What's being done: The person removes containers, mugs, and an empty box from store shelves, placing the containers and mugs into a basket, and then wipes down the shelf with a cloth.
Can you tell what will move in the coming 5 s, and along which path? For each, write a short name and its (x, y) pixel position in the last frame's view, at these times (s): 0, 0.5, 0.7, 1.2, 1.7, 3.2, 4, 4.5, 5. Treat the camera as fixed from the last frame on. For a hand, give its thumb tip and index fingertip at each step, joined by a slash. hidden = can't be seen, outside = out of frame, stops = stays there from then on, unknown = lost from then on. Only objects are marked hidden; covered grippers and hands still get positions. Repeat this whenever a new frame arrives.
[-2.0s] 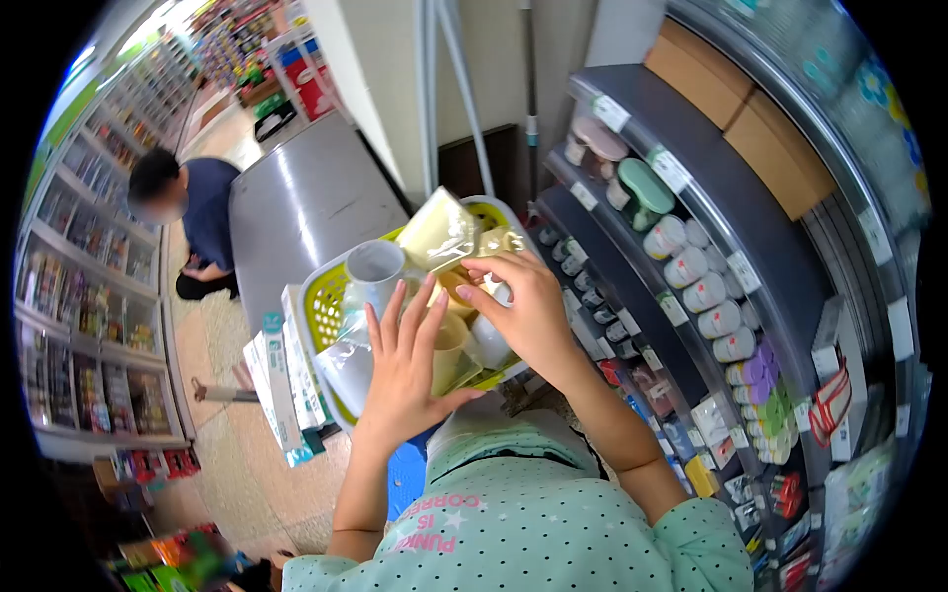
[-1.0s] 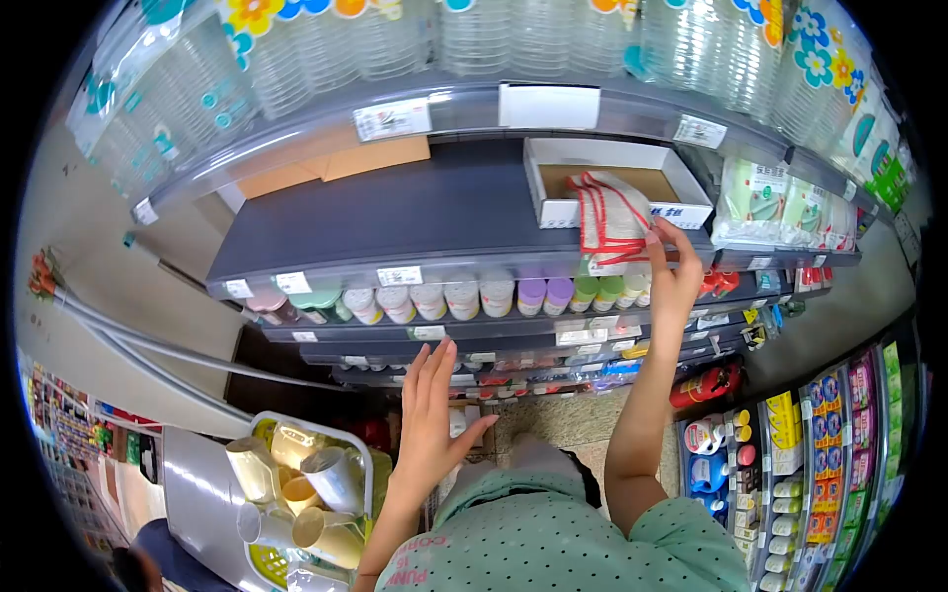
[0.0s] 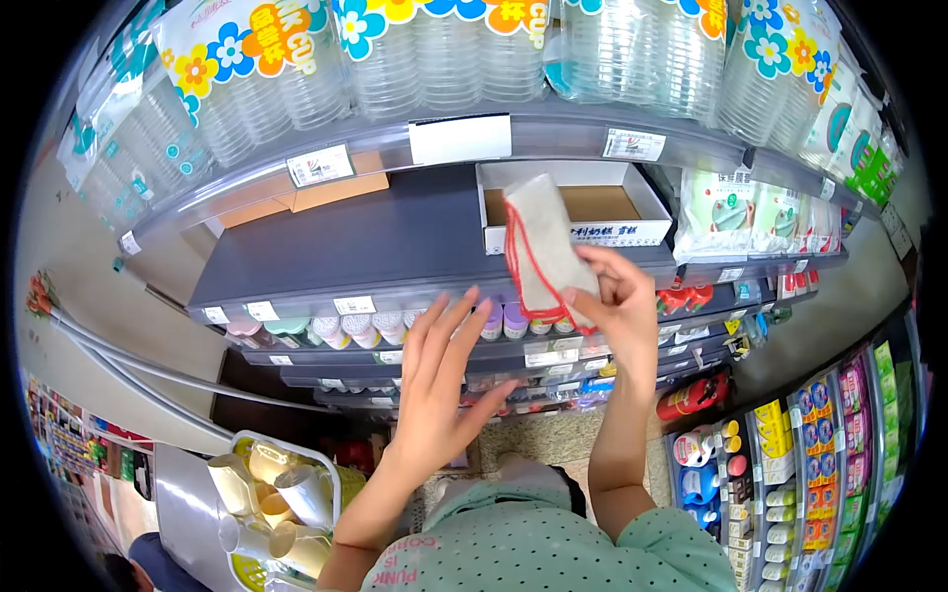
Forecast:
gray cloth with red trim: (545, 252) (523, 332) (541, 357) (548, 345) (577, 316) (639, 347) (708, 342) (614, 358) (577, 355)
shallow white cardboard box: (581, 204) (581, 204) (581, 204) (581, 204) (581, 204) (525, 219) (459, 318) (478, 324) (480, 314)
left hand: (504, 386)/(486, 305) (528, 375)/(477, 283) (519, 376)/(506, 342) (518, 368)/(510, 351) (584, 405)/(590, 358) (492, 290)/(498, 278) (422, 428)/(418, 414) (426, 393)/(442, 381) (458, 408)/(437, 375)
right hand: (562, 297)/(571, 247) (588, 360)/(568, 341) (597, 362)/(584, 334) (565, 343)/(573, 325) (577, 397)/(613, 316) (651, 371)/(651, 366) (715, 364)/(733, 342) (624, 373)/(635, 338) (588, 371)/(594, 338)

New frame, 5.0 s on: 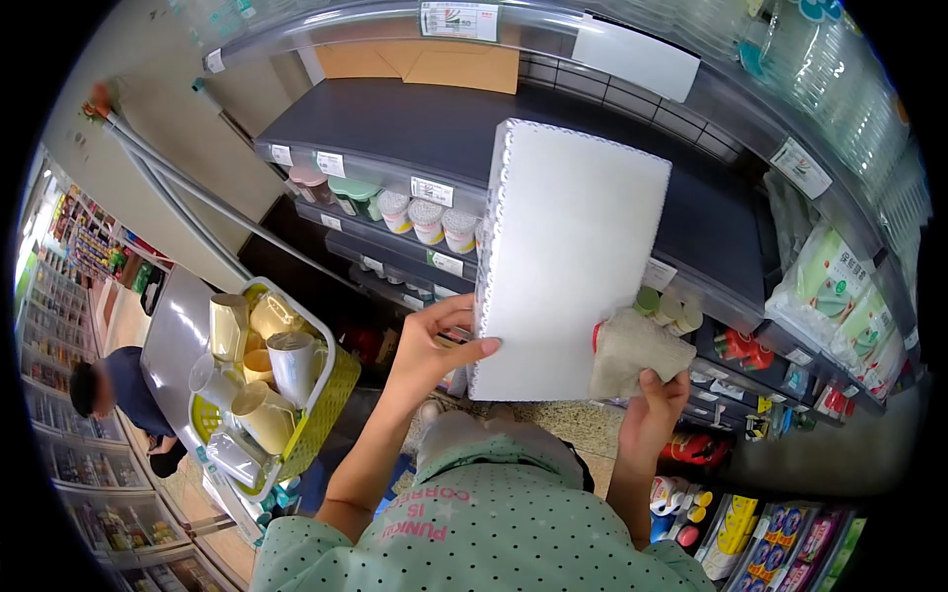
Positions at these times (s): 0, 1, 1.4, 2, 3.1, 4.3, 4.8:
gray cloth with red trim: (637, 354) (569, 360) (464, 343) (408, 335) (506, 337) (749, 348) (746, 325)
shallow white cardboard box: (566, 259) (375, 279) (231, 352) (235, 362) (246, 358) stops
left hand: (494, 348)/(487, 303) (357, 407)/(314, 354) (236, 422)/(205, 400) (246, 419)/(230, 403) (400, 352)/(361, 321) (629, 319)/(658, 266) (610, 319)/(640, 258)
right hand: (640, 376)/(661, 345) (579, 389)/(610, 337) (477, 365)/(494, 307) (420, 352)/(428, 295) (515, 359)/(541, 311) (740, 357)/(767, 360) (721, 333)/(748, 324)

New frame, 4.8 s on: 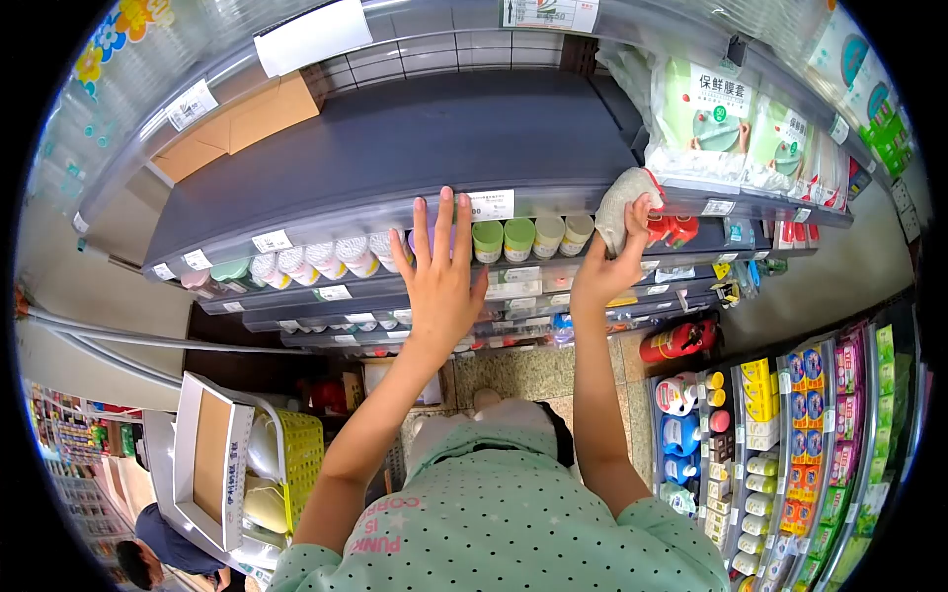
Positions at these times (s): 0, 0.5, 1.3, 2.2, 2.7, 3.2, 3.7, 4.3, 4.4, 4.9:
gray cloth with red trim: (625, 204) (557, 216) (516, 206) (401, 219) (411, 220) (327, 234) (346, 236) (283, 244) (279, 245) (224, 261)
left hand: (479, 270)/(464, 199) (478, 270)/(465, 198) (470, 273)/(448, 204) (395, 279)/(345, 225) unknown
right hand: (604, 226)/(627, 202) (559, 253)/(570, 207) (509, 243)/(504, 200) (411, 251)/(381, 221) (418, 252)/(384, 218) (330, 265)/(305, 236) (360, 262)/(318, 236) (286, 273)/(261, 250) (281, 273)/(258, 250) (230, 293)/(207, 269)

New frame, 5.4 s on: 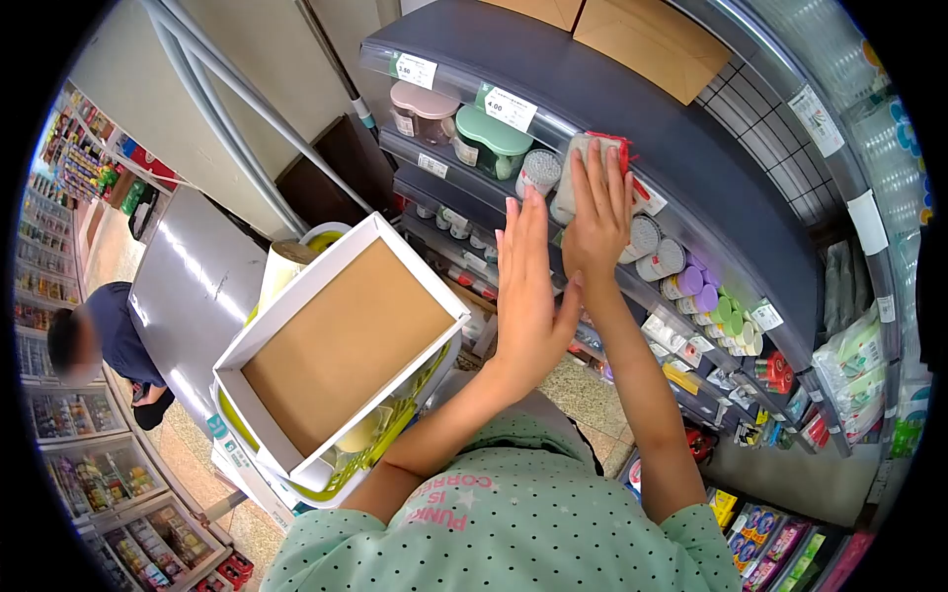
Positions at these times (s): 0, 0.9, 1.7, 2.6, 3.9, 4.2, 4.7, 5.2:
gray cloth with red trim: (595, 173) (612, 175) (539, 121) (501, 101) (391, 64) (367, 51) (392, 2) (386, 34)
left hand: (567, 278)/(535, 198) (564, 193)/(526, 137) (532, 212)/(488, 160) (523, 237)/(473, 173) (597, 202)/(547, 136) stops
right hand: (587, 200)/(576, 152) (625, 210)/(595, 159) (525, 162)/(501, 123) (504, 135)/(467, 93) (416, 75)/(387, 85) (384, 62)/(360, 68) (421, 5)/(367, 5) (420, 38)/(367, 31)

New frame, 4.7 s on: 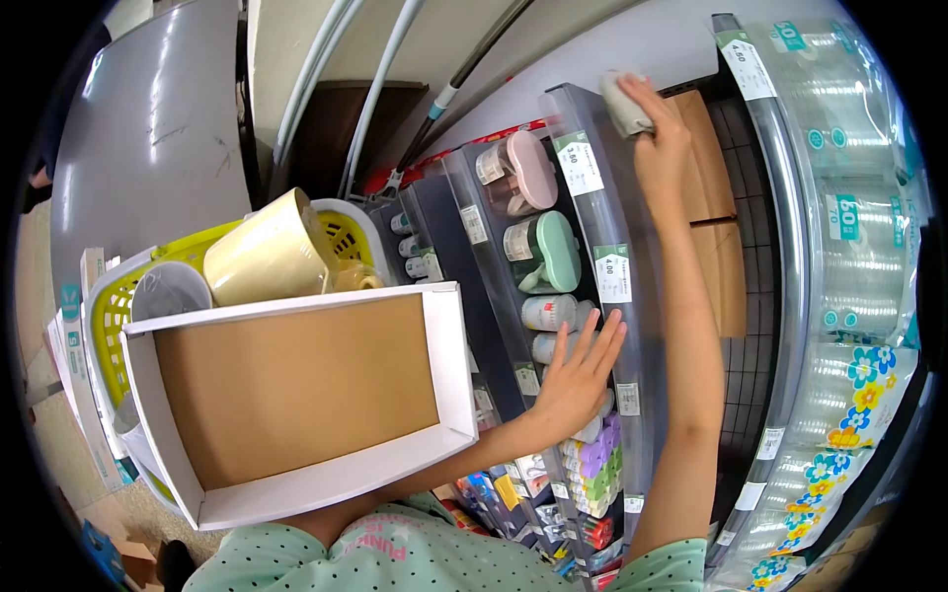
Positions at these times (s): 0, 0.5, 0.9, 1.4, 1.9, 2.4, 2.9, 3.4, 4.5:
gray cloth with red trim: (627, 104) (583, 112) (606, 158) (637, 257) (652, 328) (660, 389) (661, 440) (660, 484) (656, 533)
right hand: (636, 131)/(612, 82) (598, 146)/(577, 92) (614, 191)/(599, 139) (642, 287)/(634, 242) (651, 352)/(651, 319) (653, 406)/(658, 385) (653, 454)/(661, 436) (652, 502)/(656, 480) (661, 537)/(654, 533)

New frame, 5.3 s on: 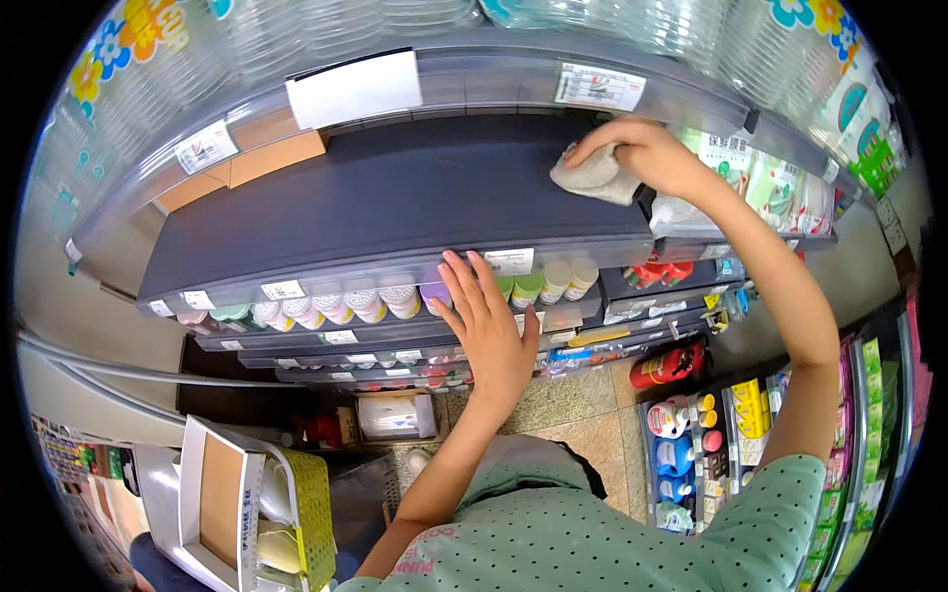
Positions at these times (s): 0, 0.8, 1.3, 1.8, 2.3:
gray cloth with red trim: (595, 173) (417, 170) (323, 226) (201, 270) (145, 289)
left hand: (525, 309)/(470, 255) (453, 319)/(373, 281) (334, 328)/(254, 313) unknown
right hand: (617, 168)/(580, 162) (464, 174)/(402, 161) (366, 225)/(306, 236) (227, 259)/(190, 283) (161, 281)/(138, 301)

